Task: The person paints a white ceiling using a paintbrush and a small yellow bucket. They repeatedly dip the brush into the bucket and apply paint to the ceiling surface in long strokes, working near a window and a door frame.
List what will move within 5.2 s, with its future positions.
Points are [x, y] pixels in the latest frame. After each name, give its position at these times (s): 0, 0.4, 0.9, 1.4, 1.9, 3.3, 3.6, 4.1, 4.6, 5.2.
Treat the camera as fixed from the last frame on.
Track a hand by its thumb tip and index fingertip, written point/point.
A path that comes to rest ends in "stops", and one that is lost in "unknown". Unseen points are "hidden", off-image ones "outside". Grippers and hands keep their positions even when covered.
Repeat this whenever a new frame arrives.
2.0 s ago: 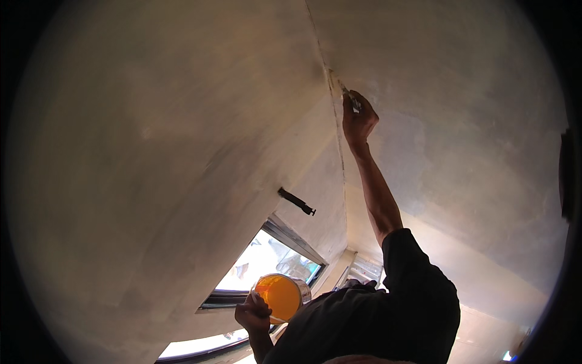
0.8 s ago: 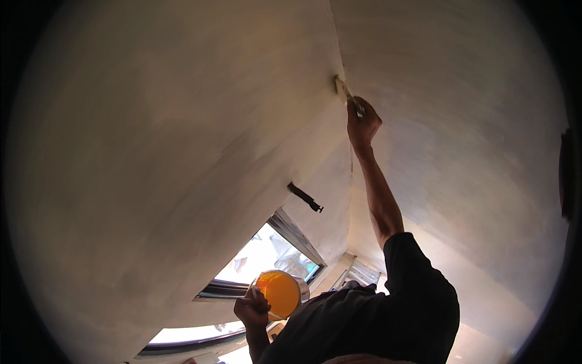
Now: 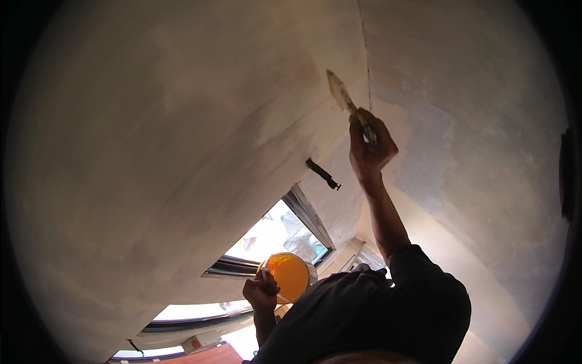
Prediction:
small yellow paint bucket: [288, 277] [287, 278] [288, 276] [287, 275] [287, 270] [281, 267] [287, 268] [288, 261] [280, 264] [282, 265]
paintbrush: [350, 106] [240, 188] [316, 115] [258, 213] [365, 107] [290, 246] [297, 246] [298, 242] [297, 252] [298, 237]
left hand: [257, 279]/[264, 276] [256, 279]/[263, 272] [256, 279]/[264, 272] [247, 269]/[261, 268] [256, 269]/[267, 262] [263, 260]/[272, 253] [267, 258]/[282, 249] [277, 258]/[284, 249] [271, 249]/[277, 247] [270, 247]/[279, 242]
right hand: [354, 117]/[362, 110] [247, 208]/[249, 197] [322, 132]/[332, 121] [275, 232]/[274, 215] [375, 120]/[381, 113] [291, 250]/[296, 246] [297, 250]/[302, 248] [300, 248]/[303, 241] [297, 250]/[298, 248] [299, 241]/[297, 233]

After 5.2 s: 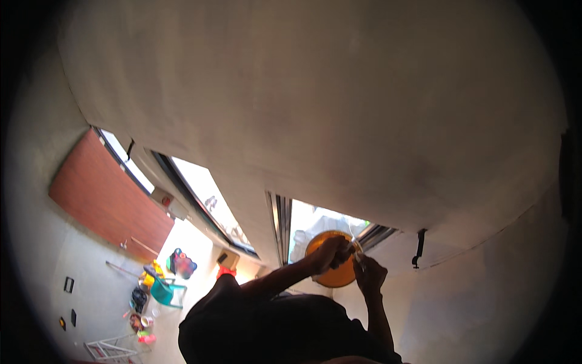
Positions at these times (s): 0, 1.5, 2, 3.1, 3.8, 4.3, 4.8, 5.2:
small yellow paint bucket: [332, 262] [341, 256] [337, 261] [298, 255] [321, 258] [315, 267] [314, 256] [318, 259]
paintbrush: [358, 258] [335, 265] [345, 252] [287, 138] [485, 241] [291, 148] [465, 220] [430, 204]
left hand: [344, 243]/[352, 248] [329, 231]/[344, 240] [326, 248]/[334, 249] [294, 234]/[297, 241] [308, 239]/[318, 241] [308, 245]/[316, 244] [302, 238]/[313, 239] [310, 245]/[318, 246]
right hand: [355, 260]/[360, 255] [336, 267]/[341, 260] [340, 264]/[347, 257] [292, 150]/[300, 139] [486, 257]/[488, 253] [298, 161]/[306, 150] [466, 234]/[470, 231] [437, 228]/[441, 221]

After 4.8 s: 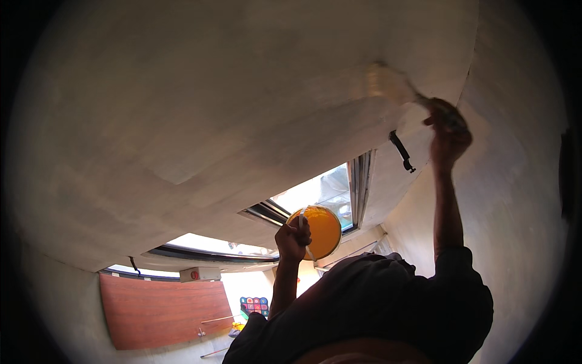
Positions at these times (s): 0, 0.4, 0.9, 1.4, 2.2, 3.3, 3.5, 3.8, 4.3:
small yellow paint bucket: [316, 232] [321, 232] [318, 236] [319, 232] [323, 235] [350, 223] stops
paintbrush: [417, 96] [360, 115] [260, 132] [433, 99] [427, 88] [356, 205] [357, 207] [361, 205] [355, 206]
left hand: [294, 226]/[304, 219] [305, 226]/[312, 221] [293, 225]/[303, 221] [300, 227]/[309, 221] [298, 229]/[306, 219] [329, 206]/[345, 204] stops
right hand: [430, 109]/[432, 102] [386, 132]/[386, 121] [279, 140]/[283, 121] [452, 116]/[451, 108] [441, 104]/[441, 98] [356, 212]/[362, 210] [357, 214]/[363, 211] [359, 213]/[365, 207] [356, 212]/[359, 205]

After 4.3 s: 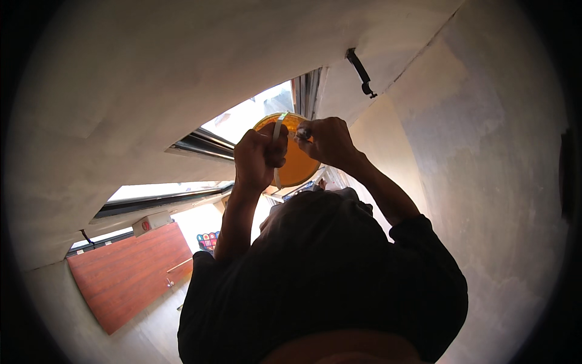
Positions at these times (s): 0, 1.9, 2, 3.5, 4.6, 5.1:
small yellow paint bucket: [290, 153] [285, 152] [278, 155] [271, 150] [234, 187] [246, 174]
paintbrush: [300, 133] [291, 128] [287, 130] [280, 162] [122, 128] [402, 37]
left hand: [271, 133]/[288, 131] [261, 138]/[264, 139] [256, 133]/[262, 133] [256, 144]/[261, 142] [208, 185]/[218, 175] [220, 176]/[229, 167]
right hand: [301, 140]/[305, 131] [292, 147]/[294, 137] [290, 144]/[292, 134] [283, 165]/[285, 157] [135, 135]/[132, 116] [423, 55]/[420, 49]

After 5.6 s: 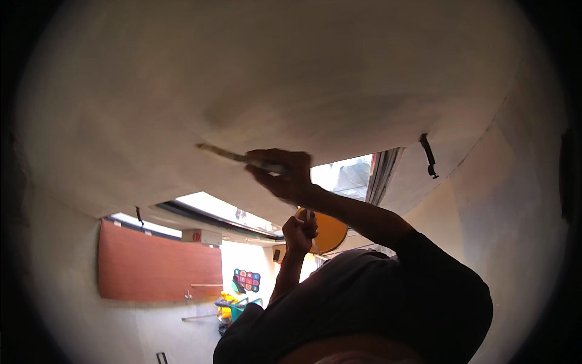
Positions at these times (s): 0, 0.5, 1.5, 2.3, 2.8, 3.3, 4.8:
small yellow paint bucket: [325, 231] [318, 227] [317, 229] [322, 236] [320, 233] [338, 221] [374, 212]
paintbrush: [243, 159] [437, 118] [336, 133] [305, 165] [271, 144] [505, 135] [384, 199]
left hand: [301, 219]/[310, 213] [293, 222]/[302, 216] [291, 222]/[303, 218] [294, 222]/[306, 217] [294, 227]/[304, 222] [310, 208]/[323, 204] [359, 195]/[375, 193]
right hand: [250, 171]/[251, 154] [449, 135]/[453, 127] [349, 144]/[352, 131] [310, 184]/[318, 170] [275, 160]/[275, 147] [511, 152]/[514, 149] [382, 205]/[388, 202]

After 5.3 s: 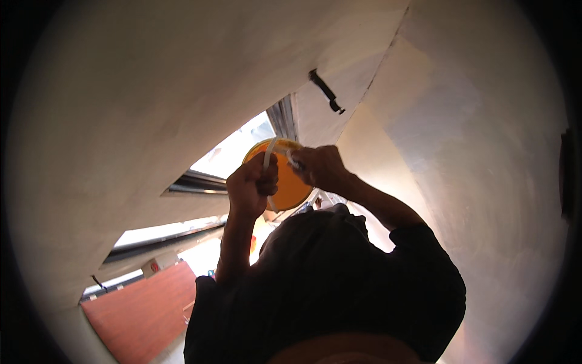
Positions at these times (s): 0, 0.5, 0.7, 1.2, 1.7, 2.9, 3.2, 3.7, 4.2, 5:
paintbrush: [291, 157] [290, 164] [290, 164] [288, 162] [277, 183] [279, 166] [280, 165] [281, 174] [282, 163] [288, 162]
left hand: [260, 161]/[273, 160] [261, 163]/[272, 156] [257, 169]/[269, 163] [253, 181]/[267, 172] [264, 174]/[268, 163] [247, 169]/[264, 166] [253, 174]/[263, 169] [260, 159]/[268, 166] [254, 170]/[266, 165] [259, 178]/[269, 171]
right hand: [294, 167]/[295, 154] [286, 173]/[290, 170] [290, 169]/[290, 158] [290, 171]/[290, 159] [277, 186]/[281, 179] [283, 175]/[283, 167] [290, 179]/[284, 164] [283, 176]/[285, 167] [290, 172]/[289, 160] [294, 176]/[292, 164]

